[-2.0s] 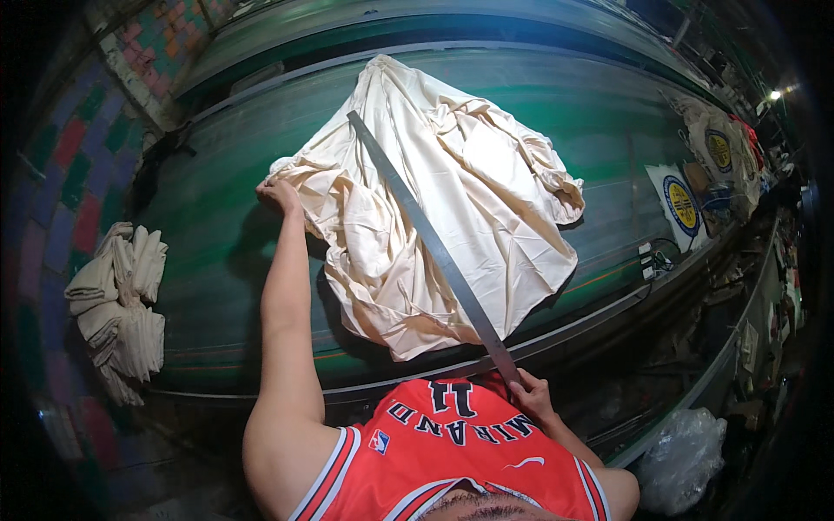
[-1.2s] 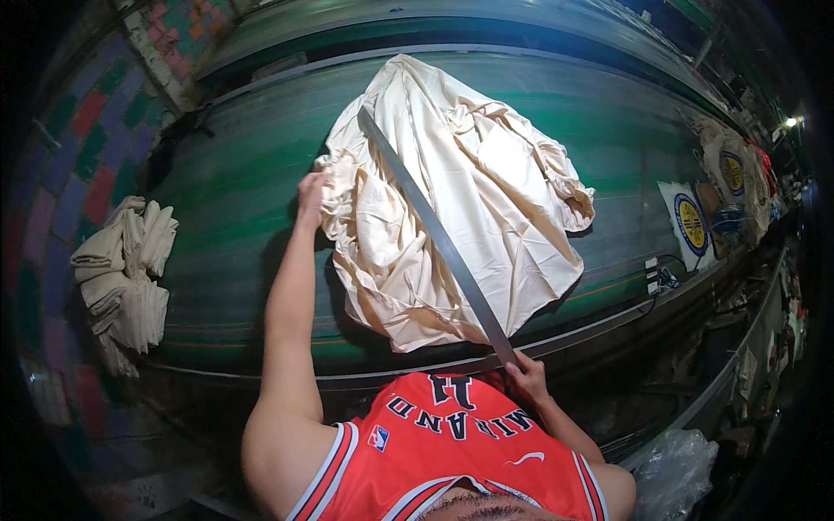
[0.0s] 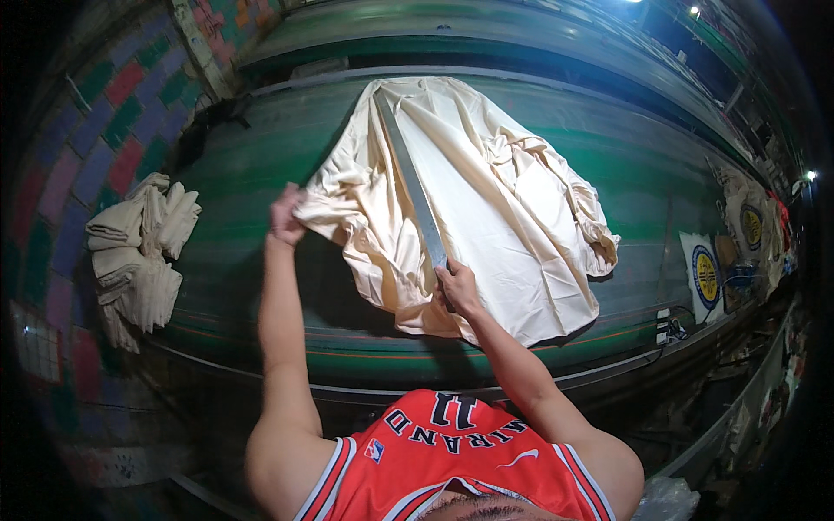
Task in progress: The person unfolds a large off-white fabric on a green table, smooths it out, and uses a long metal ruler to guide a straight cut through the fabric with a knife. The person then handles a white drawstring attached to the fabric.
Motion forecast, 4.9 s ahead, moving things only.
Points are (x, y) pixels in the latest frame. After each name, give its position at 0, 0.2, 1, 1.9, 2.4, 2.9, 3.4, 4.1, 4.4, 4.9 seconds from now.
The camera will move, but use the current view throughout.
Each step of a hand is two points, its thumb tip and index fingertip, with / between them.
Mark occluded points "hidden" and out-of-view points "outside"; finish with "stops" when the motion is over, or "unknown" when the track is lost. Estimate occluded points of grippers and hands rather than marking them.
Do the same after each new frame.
large off-white fabric: (450, 208) (418, 211) (403, 204) (406, 206) (403, 212) (383, 214) (388, 212) (374, 208) (387, 211) (402, 208)
long metal ruler: (413, 182) (410, 186) (404, 185) (390, 168) (380, 191) (333, 205) (343, 219) (345, 218) (353, 220) (363, 222)
left hand: (283, 187)/(296, 182) (212, 195)/(219, 186) (206, 259)/(183, 264) (371, 322)/(373, 314) (326, 302)/(320, 305) (334, 338)/(327, 342) (243, 209)/(238, 207) (282, 225)/(291, 222) (275, 196)/(277, 193) (315, 190)/(315, 189)
right hand: (440, 267)/(438, 269) (439, 273)/(439, 276) (426, 264)/(424, 269) (409, 231)/(410, 239) (400, 274)/(400, 278) (360, 301)/(360, 297) (380, 344)/(378, 339) (375, 334)/(374, 335) (384, 347)/(384, 351) (396, 355)/(397, 356)

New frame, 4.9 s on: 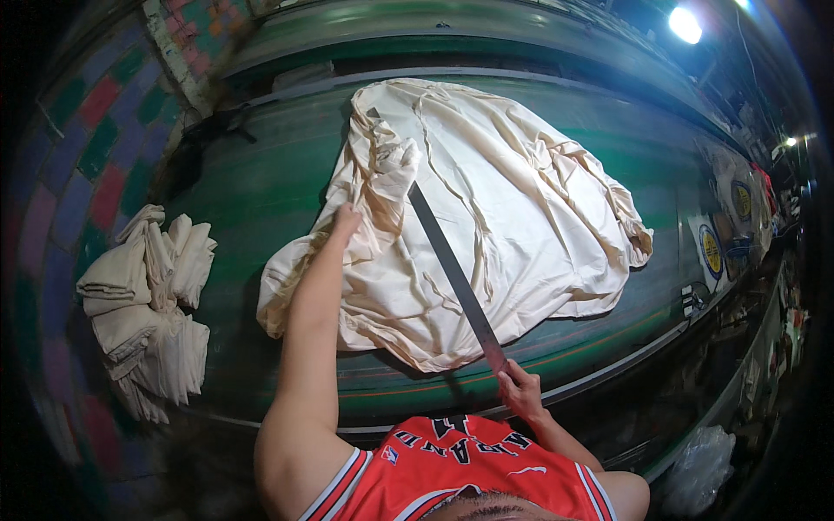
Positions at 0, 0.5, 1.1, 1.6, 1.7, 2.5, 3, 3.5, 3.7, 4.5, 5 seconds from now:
large off-white fabric: (456, 221) (446, 224) (446, 224) (452, 227) (451, 225) (445, 227) (443, 242) (454, 246) (450, 254) (459, 248) (470, 231)
long metal ruler: (440, 244) (425, 219) (437, 238) (422, 221) (416, 216) (383, 194) (379, 202) (392, 204) (400, 205) (483, 243) (545, 249)
white drawstring: (463, 202) (463, 202) (463, 202) (463, 202) (463, 202) (463, 202) (463, 202) (463, 202) (463, 202) (463, 202) (425, 235)
left hand: (357, 209)/(354, 207) (270, 195)/(268, 190) (282, 185)/(284, 178) (331, 201)/(333, 192) (332, 202)/(330, 191) (379, 334)/(382, 318) (355, 394)/(359, 392) (404, 398)/(408, 390) (387, 415)/(392, 415) (472, 372)/(472, 365) (430, 290)/(423, 287)
right hand: (500, 374)/(500, 375) (489, 345)/(489, 349) (500, 364)/(497, 367) (475, 329)/(470, 328) (466, 322)/(460, 318) (409, 289)/(409, 294) (395, 284)/(393, 287) (413, 282)/(413, 289) (422, 278)/(422, 285) (516, 351)/(511, 351) (568, 352)/(560, 349)

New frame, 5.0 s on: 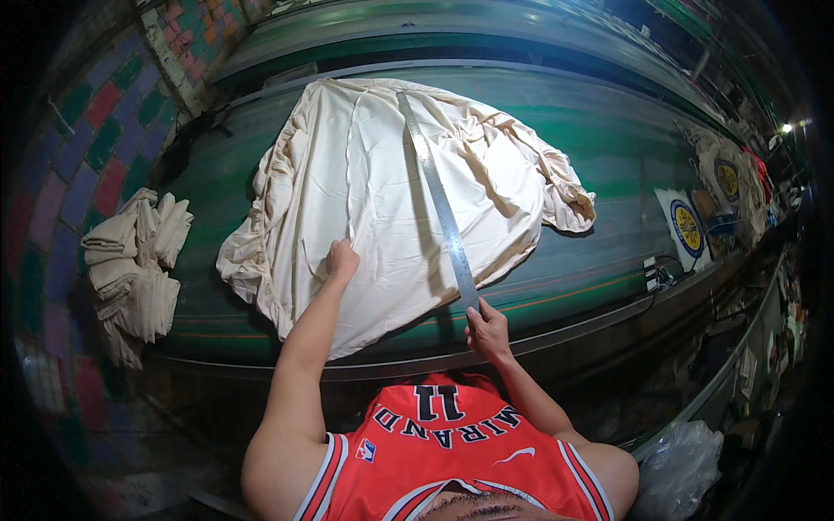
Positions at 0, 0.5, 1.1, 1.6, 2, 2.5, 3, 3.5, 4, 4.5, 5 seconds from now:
long metal ruler: (439, 202) (449, 161) (453, 145) (446, 160) (438, 148) (437, 148) (438, 152) (435, 160) stops
white drawstring: (349, 202) (373, 189) (431, 176) (416, 183) (416, 180) (406, 210) stops
left hand: (353, 250)/(348, 248) (381, 242)/(373, 239) (429, 259)/(431, 251) (425, 256)/(423, 252) (428, 262)/(423, 250) (459, 306)/(464, 295) (473, 322)/(480, 305) (442, 280)/(443, 274) (473, 302)/(471, 297) (405, 340)/(408, 330) (402, 338)/(396, 337)
right hand: (471, 308)/(465, 305) (469, 237)/(465, 240) (470, 208)/(467, 210) (468, 235)/(465, 240) (458, 209)/(455, 214) (458, 206)/(454, 208) (457, 211)/(455, 213) (461, 232)/(460, 228) (500, 296)/(496, 288) (513, 316)/(506, 314) (508, 285)/(507, 283)

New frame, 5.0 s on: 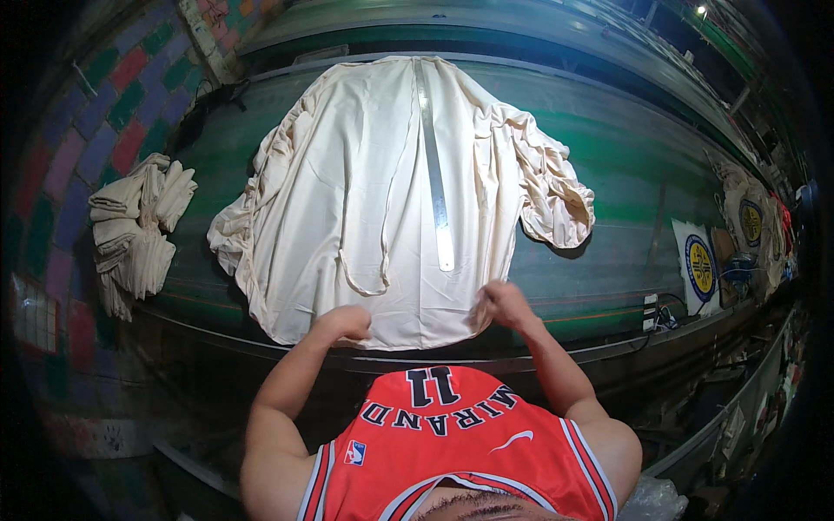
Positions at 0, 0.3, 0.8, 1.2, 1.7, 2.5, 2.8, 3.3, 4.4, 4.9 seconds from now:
large off-white fabric: (394, 202) (396, 206) (400, 206) (397, 205) (404, 203) (494, 200) (491, 196) (498, 194) (482, 210) (458, 208)
left hand: (366, 333)/(361, 330) (422, 295)/(416, 289) (428, 316)/(423, 311) (435, 347)/(435, 344) (473, 321)/(472, 319) (571, 314)/(570, 312) (598, 314)/(590, 306) (601, 328)/(604, 308) (437, 252)/(424, 250) (429, 227)/(429, 239)
right hand: (484, 298)/(484, 295) (497, 274)/(498, 267) (519, 297)/(517, 294) (520, 301)/(520, 290) (557, 277)/(565, 278) (654, 236)/(653, 237) (606, 199)/(613, 188) (632, 172)/(634, 166) (572, 254)/(570, 251) (543, 271)/(541, 269)

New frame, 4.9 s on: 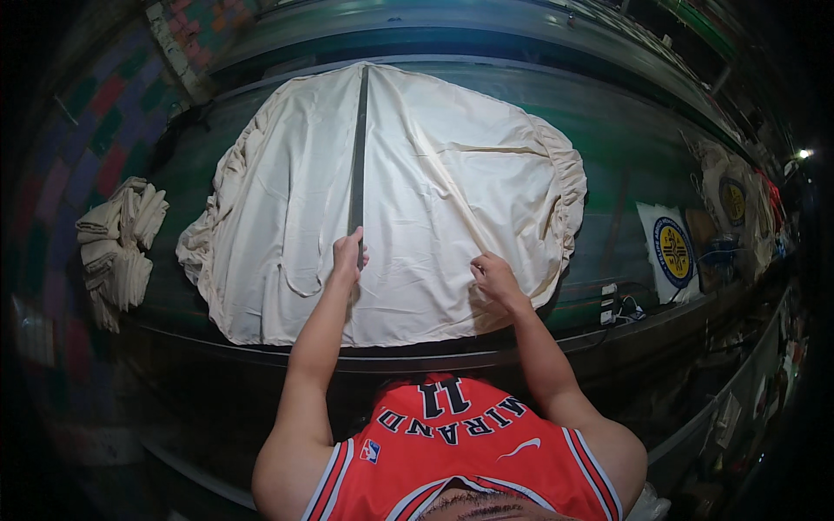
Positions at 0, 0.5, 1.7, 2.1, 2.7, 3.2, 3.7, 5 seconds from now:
large off-white fabric: (380, 211) (375, 212) (409, 207) (426, 199) (413, 200) stops
long metal ruler: (358, 163) (360, 184) (443, 205) (433, 205) (423, 203) (432, 186) (460, 177) (442, 177)
left hand: (359, 231)/(361, 242) (351, 306)/(350, 317) (419, 361)/(422, 372) (405, 361)/(407, 371) (392, 346)/(396, 357) (406, 316)/(410, 326) (434, 288)/(438, 300) (423, 302)/(427, 312)
right hand: (474, 267)/(473, 265) (479, 258)/(479, 256) (538, 152)/(536, 148) (554, 124)/(549, 114) (550, 142)/(545, 132) (545, 146)/(537, 138) stops

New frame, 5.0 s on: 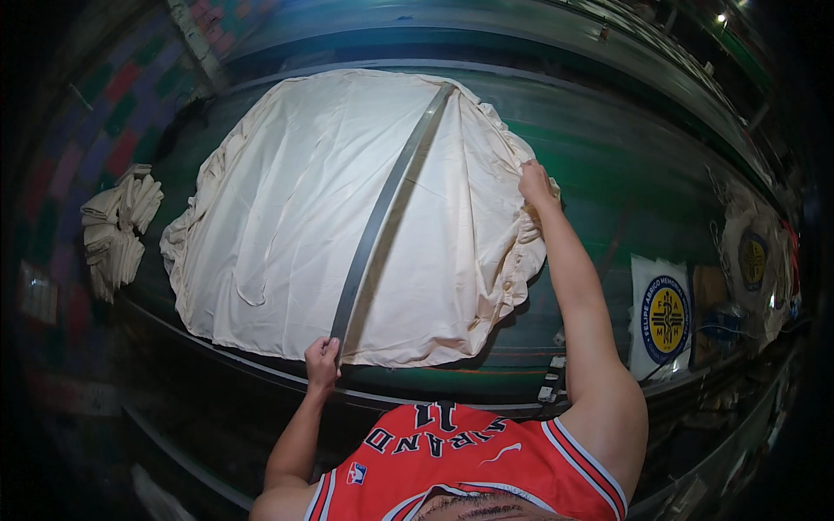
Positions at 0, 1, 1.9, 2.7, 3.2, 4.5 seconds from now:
long metal ruler: (382, 208) (422, 156) (432, 193) (420, 215) (412, 217) (471, 215)
left hand: (335, 338)/(340, 348) (399, 245)/(404, 258) (400, 283)/(404, 296) (387, 318)/(389, 325) (382, 336)/(385, 342) (326, 291)/(326, 282)
right hand: (528, 177)/(522, 169) (519, 173)/(510, 164) (464, 313)/(460, 307) (479, 360)/(471, 356) (439, 322)/(439, 316) (460, 320)/(456, 319)

